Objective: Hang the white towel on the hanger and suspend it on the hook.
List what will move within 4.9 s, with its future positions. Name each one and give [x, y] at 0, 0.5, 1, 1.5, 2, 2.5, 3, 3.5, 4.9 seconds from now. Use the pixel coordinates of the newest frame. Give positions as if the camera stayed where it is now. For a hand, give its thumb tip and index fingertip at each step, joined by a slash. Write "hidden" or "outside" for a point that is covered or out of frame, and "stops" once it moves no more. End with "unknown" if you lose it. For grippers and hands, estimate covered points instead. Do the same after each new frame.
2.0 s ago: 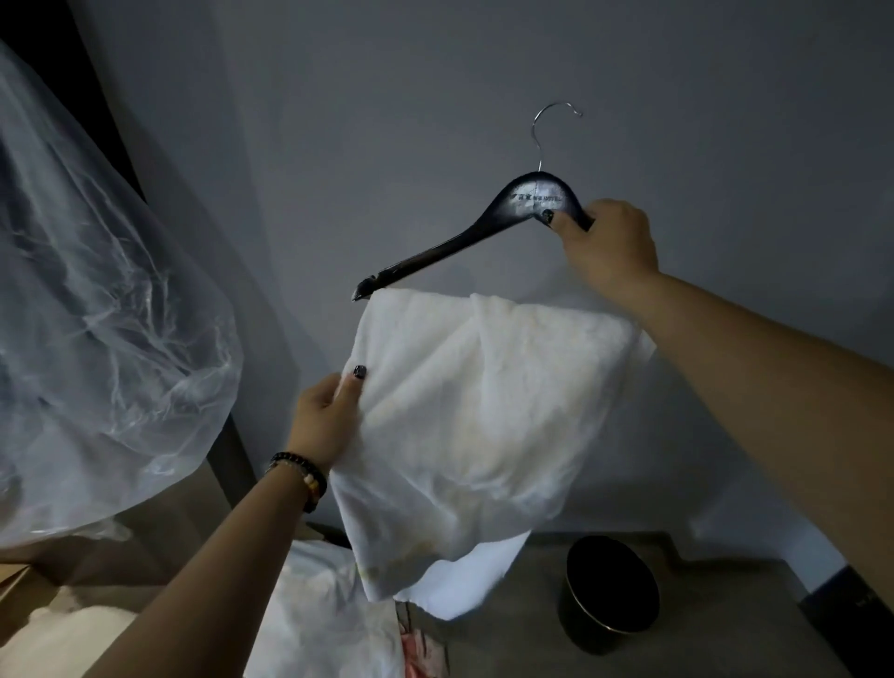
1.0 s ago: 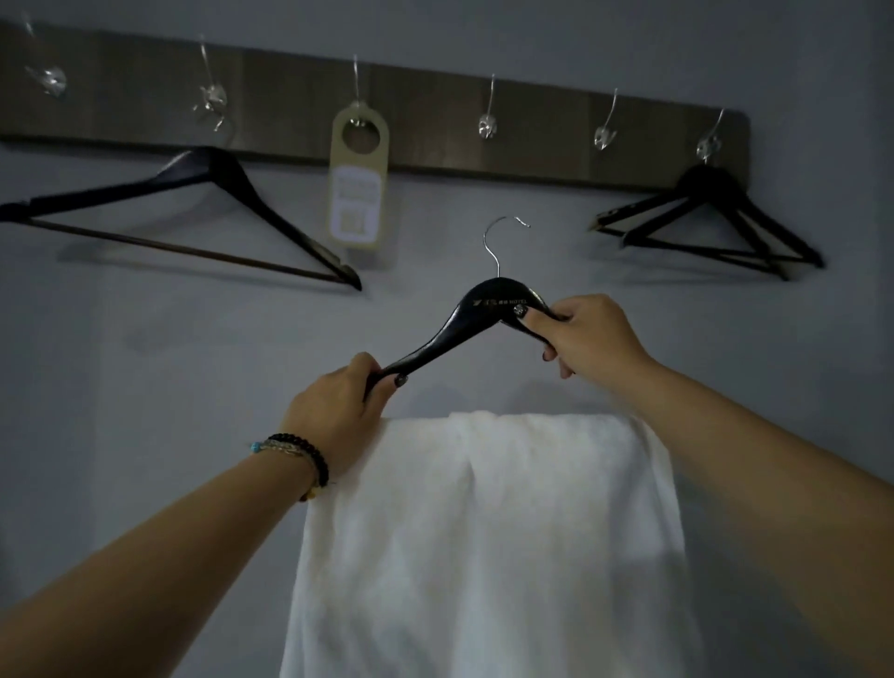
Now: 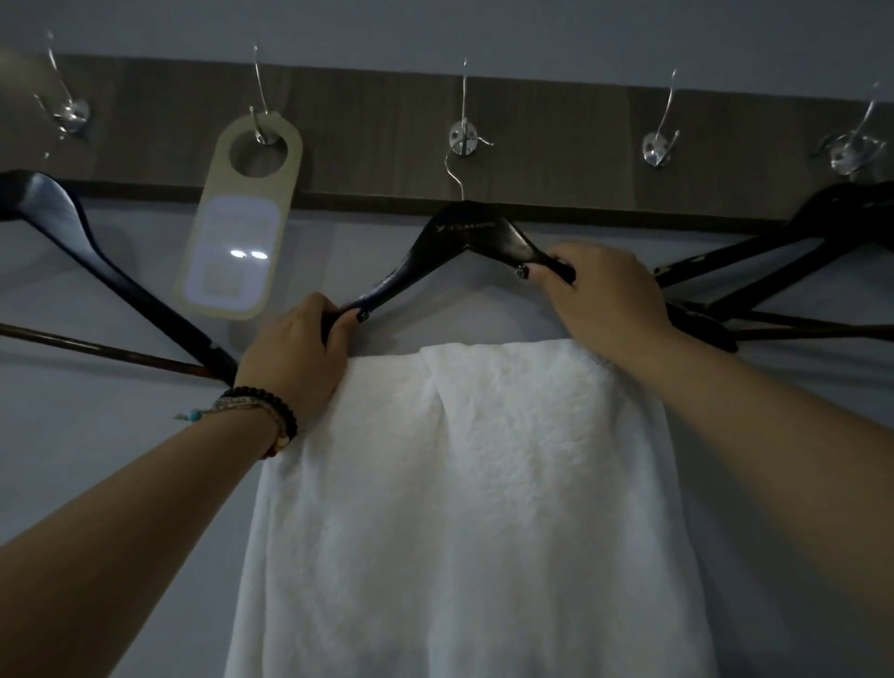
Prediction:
black wooden hanger: [467, 233] [438, 252] [429, 210] [592, 454] stops
white towel with gold hotel lettering: [468, 524] [477, 639] [483, 654] outside outside outside outside outside outside
left hand: [354, 305]/[339, 323] [287, 374]/[278, 408] [262, 341]/[273, 370] [301, 430]/[296, 426] [228, 614]/[221, 594] outside outside [287, 453]/[298, 493] [198, 339]/[216, 341]
right hand: [532, 259]/[541, 272] [607, 339]/[642, 364] [688, 316]/[686, 333] [704, 389]/[749, 490] [658, 538]/outside outside outside [638, 349]/[644, 359] [657, 359]/[618, 347]

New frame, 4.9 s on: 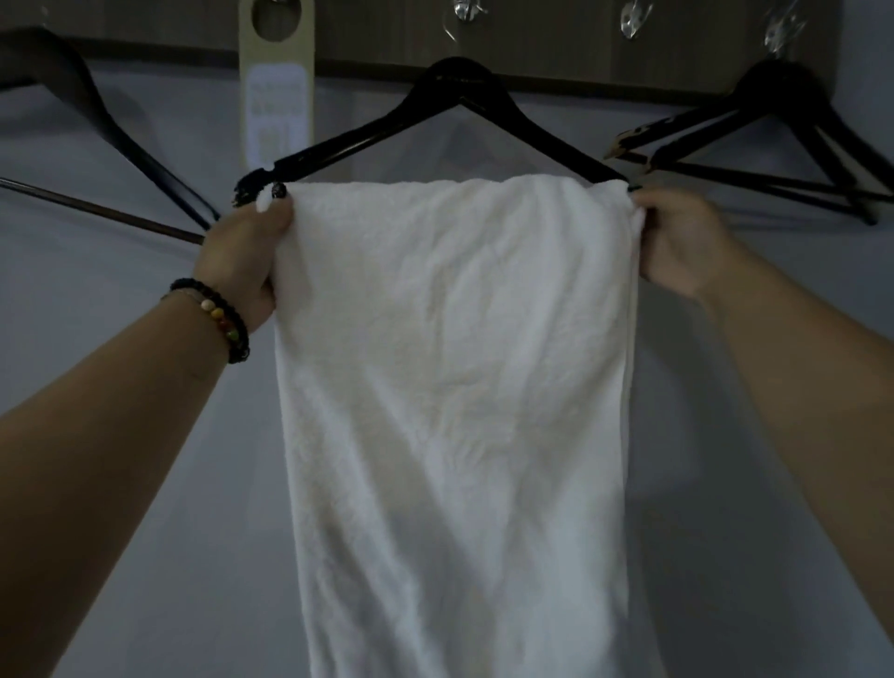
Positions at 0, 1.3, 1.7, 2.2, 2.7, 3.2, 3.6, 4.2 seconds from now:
white towel with gold hotel lettering: [461, 447] [465, 405] [483, 417] [529, 454] [530, 445] [495, 460] [461, 479] [428, 441]
left hand: [291, 197]/[300, 199] [376, 437]/[366, 434] [408, 601]/[392, 600] [466, 651]/[454, 662] [474, 647]/[443, 624] outside outside [343, 526]/[329, 531]
right hand: [619, 204]/[596, 196] [544, 457]/[563, 436] [580, 586]/[594, 573] [662, 643]/[678, 653] [642, 631]/[660, 653] outside outside [534, 430]/[544, 453]

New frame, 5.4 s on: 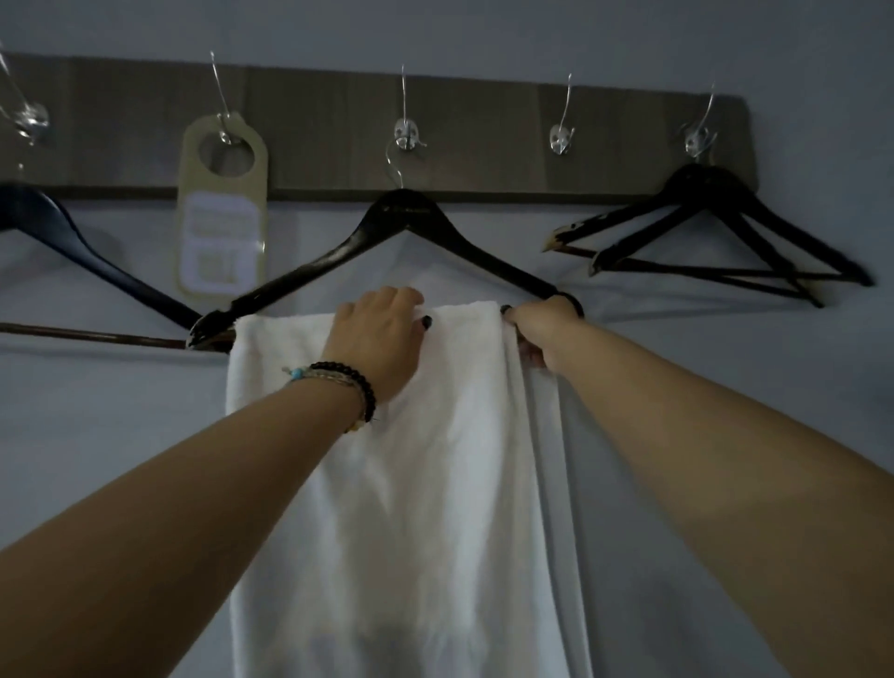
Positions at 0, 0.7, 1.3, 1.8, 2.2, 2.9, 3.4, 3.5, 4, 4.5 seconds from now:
white towel with gold hotel lettering: [412, 524] [440, 512] [427, 558] [427, 550] [423, 549] [450, 544] [427, 578] [426, 573] [439, 536] [433, 570]
left hand: [421, 312]/[418, 291] [437, 307]/[434, 302] [273, 353]/[275, 361] [265, 333]/[278, 336] [283, 316]/[267, 321] [273, 321]/[264, 325] [317, 450]/[298, 455] [324, 456]/[300, 463] [365, 606]/[352, 596] [285, 401]/[216, 373]
right hand: [506, 317]/[515, 319] [560, 292]/[565, 307] [560, 306]/[555, 323] [561, 298]/[557, 308] [571, 286]/[563, 291] [595, 278]/[593, 285] [553, 401]/[574, 425] [560, 404]/[575, 430] [556, 548]/[583, 528] [555, 373]/[563, 353]

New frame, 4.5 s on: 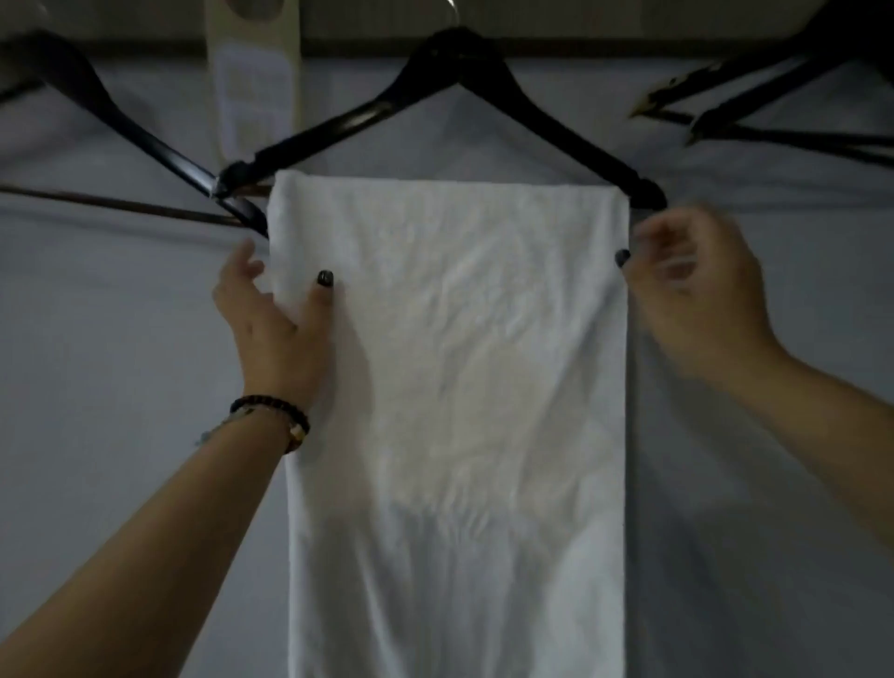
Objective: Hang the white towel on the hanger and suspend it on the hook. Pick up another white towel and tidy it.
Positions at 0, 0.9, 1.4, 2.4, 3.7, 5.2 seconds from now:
left hand: [323, 275]/[252, 242] [311, 507]/[259, 412] outside unknown
right hand: [629, 254]/[643, 231] [476, 465]/[504, 367] outside unknown

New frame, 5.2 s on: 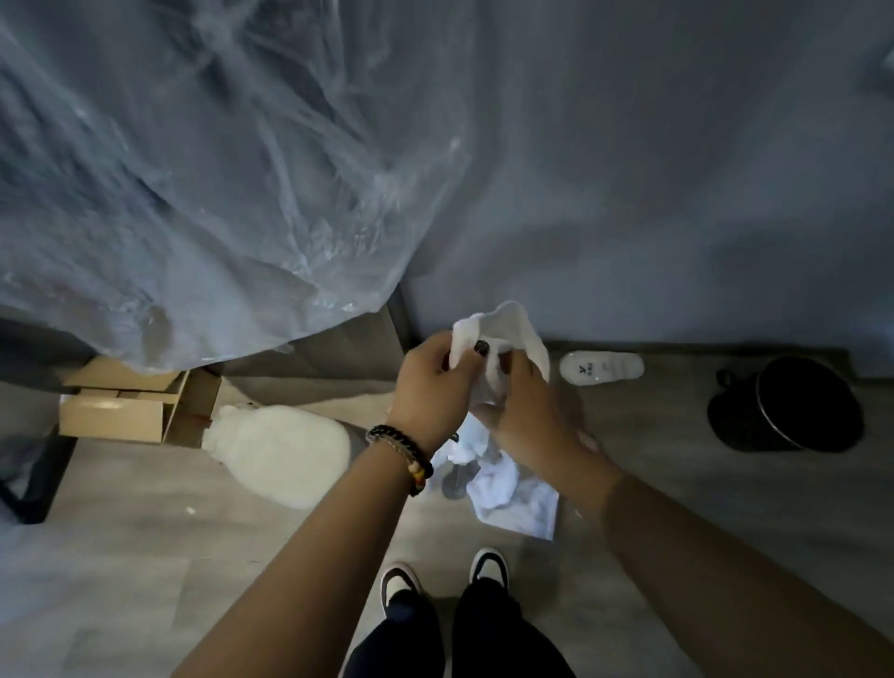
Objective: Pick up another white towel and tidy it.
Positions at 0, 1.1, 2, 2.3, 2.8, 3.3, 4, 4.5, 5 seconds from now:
white towel with black label: [496, 405] [870, 428] outside outside outside outside outside outside outside

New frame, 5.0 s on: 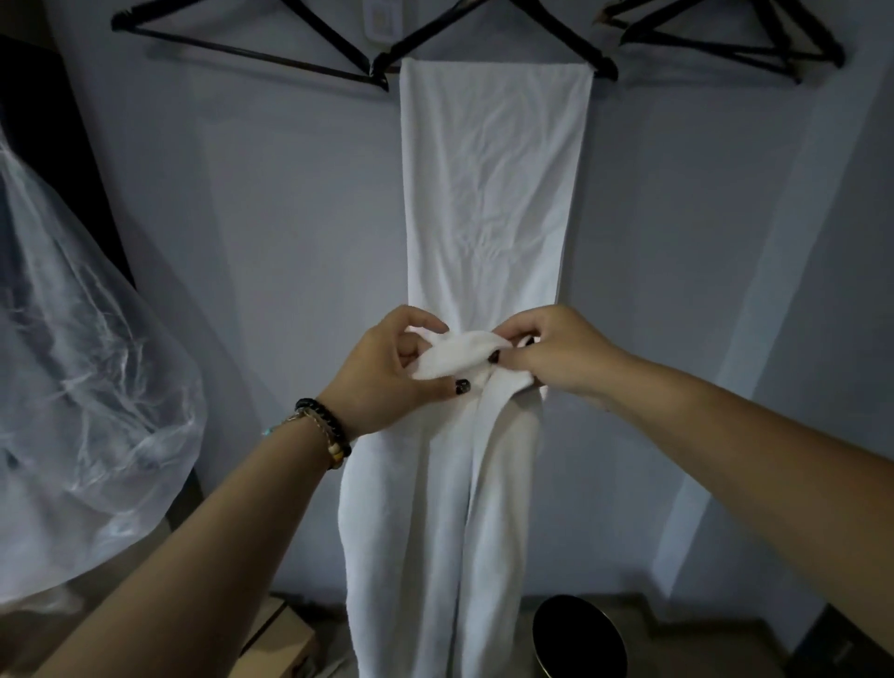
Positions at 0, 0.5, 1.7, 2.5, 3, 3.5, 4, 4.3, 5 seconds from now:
white towel with black label: [440, 510] [476, 487] [475, 534] [476, 550] [490, 544] [453, 469] [474, 430] [487, 439] [490, 488]
left hand: [467, 385]/[445, 343] [378, 393]/[370, 404] [343, 379]/[350, 374] [456, 417]/[465, 395] [449, 391]/[457, 389] [352, 297]/[373, 308] [336, 216]/[344, 236] [314, 258]/[317, 263] [361, 299]/[370, 294]
right hand: [497, 356]/[482, 349] [542, 340]/[530, 333] [569, 392]/[575, 396] [480, 389]/[489, 398] [472, 390]/[485, 396] [569, 423]/[615, 430] [589, 251]/[632, 263] [581, 259]/[593, 234] [598, 305]/[606, 299]

